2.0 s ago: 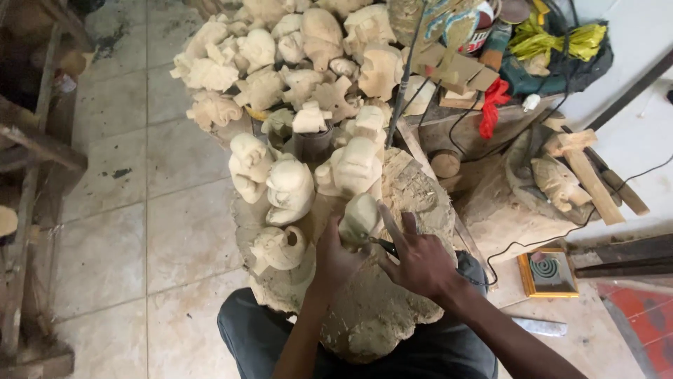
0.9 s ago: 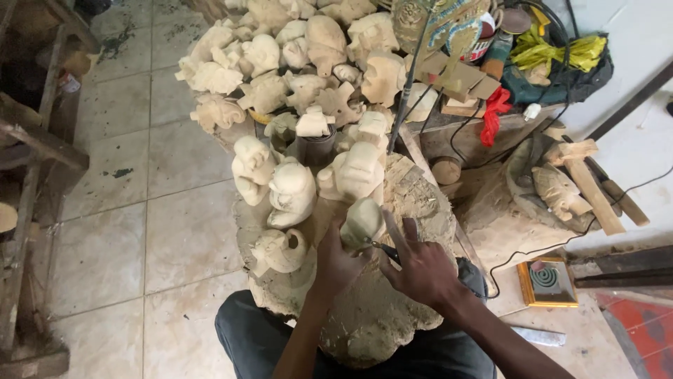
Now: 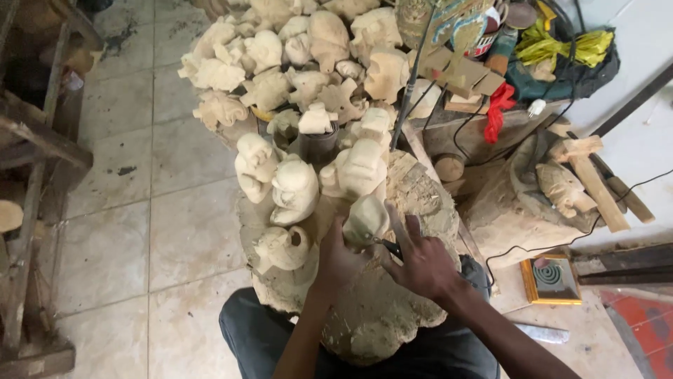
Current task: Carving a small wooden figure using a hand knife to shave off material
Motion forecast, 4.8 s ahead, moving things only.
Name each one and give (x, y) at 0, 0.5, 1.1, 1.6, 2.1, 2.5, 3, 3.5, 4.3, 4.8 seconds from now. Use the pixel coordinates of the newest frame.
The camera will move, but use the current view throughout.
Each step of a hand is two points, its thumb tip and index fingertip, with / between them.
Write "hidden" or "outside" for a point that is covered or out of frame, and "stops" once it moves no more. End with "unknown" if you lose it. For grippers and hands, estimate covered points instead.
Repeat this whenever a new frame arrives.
black-handled carving tool: (393, 248) (392, 250) (388, 248) (387, 245) (410, 231) (397, 251) (392, 245) (390, 243) (388, 245) (385, 245)
right hand: (383, 253)/(385, 205) (380, 262)/(383, 208) (371, 254)/(378, 203) (381, 253)/(382, 202) (401, 241)/(409, 223) (378, 251)/(379, 227) (372, 247)/(383, 201) (371, 247)/(379, 199) stops

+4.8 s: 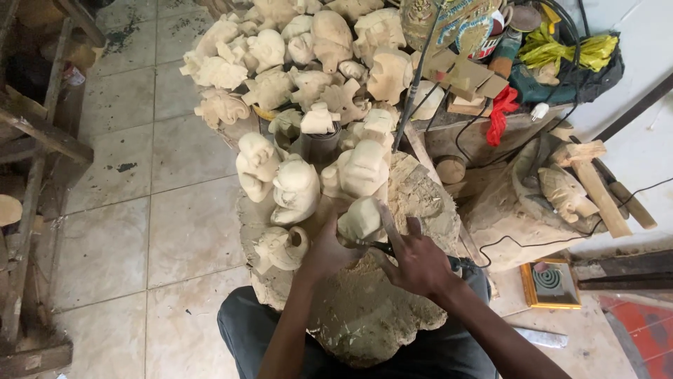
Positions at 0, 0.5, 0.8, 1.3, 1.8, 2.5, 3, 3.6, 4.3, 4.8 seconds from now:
left hand: (374, 249)/(357, 209) (364, 229)/(352, 206) (375, 249)/(355, 208) (375, 237)/(352, 206) (374, 247)/(358, 207) stops

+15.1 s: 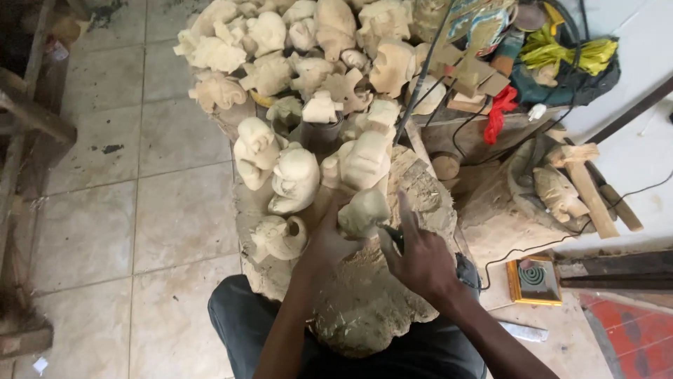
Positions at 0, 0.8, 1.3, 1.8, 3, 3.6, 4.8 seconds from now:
black-handled carving tool: (394, 235) (393, 231) (390, 239) (390, 238) (387, 241) (381, 246) (399, 237)
left hand: (371, 244)/(359, 200) (374, 224)/(363, 198) (370, 242)/(354, 194) (370, 240)/(358, 195) stops
right hand: (382, 237)/(400, 191) (381, 238)/(394, 186) (378, 242)/(393, 189) (377, 240)/(393, 193) (378, 242)/(392, 191) (367, 248)/(386, 197) (383, 241)/(401, 196)

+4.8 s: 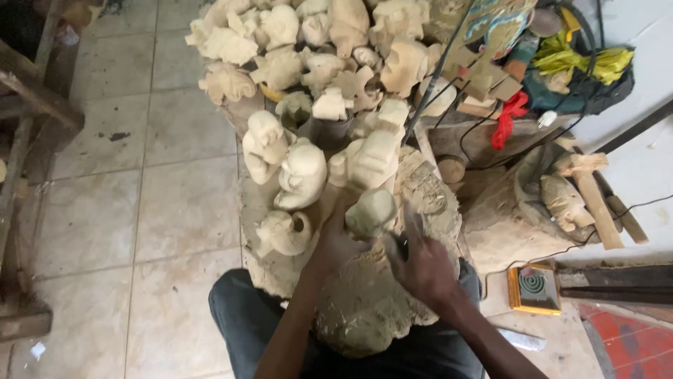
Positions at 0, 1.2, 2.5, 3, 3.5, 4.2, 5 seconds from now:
left hand: (374, 242)/(357, 203) (379, 237)/(363, 197) (376, 236)/(358, 202) (380, 226)/(363, 195) (372, 212)/(366, 202) (373, 240)/(362, 207) (375, 239)/(358, 208)

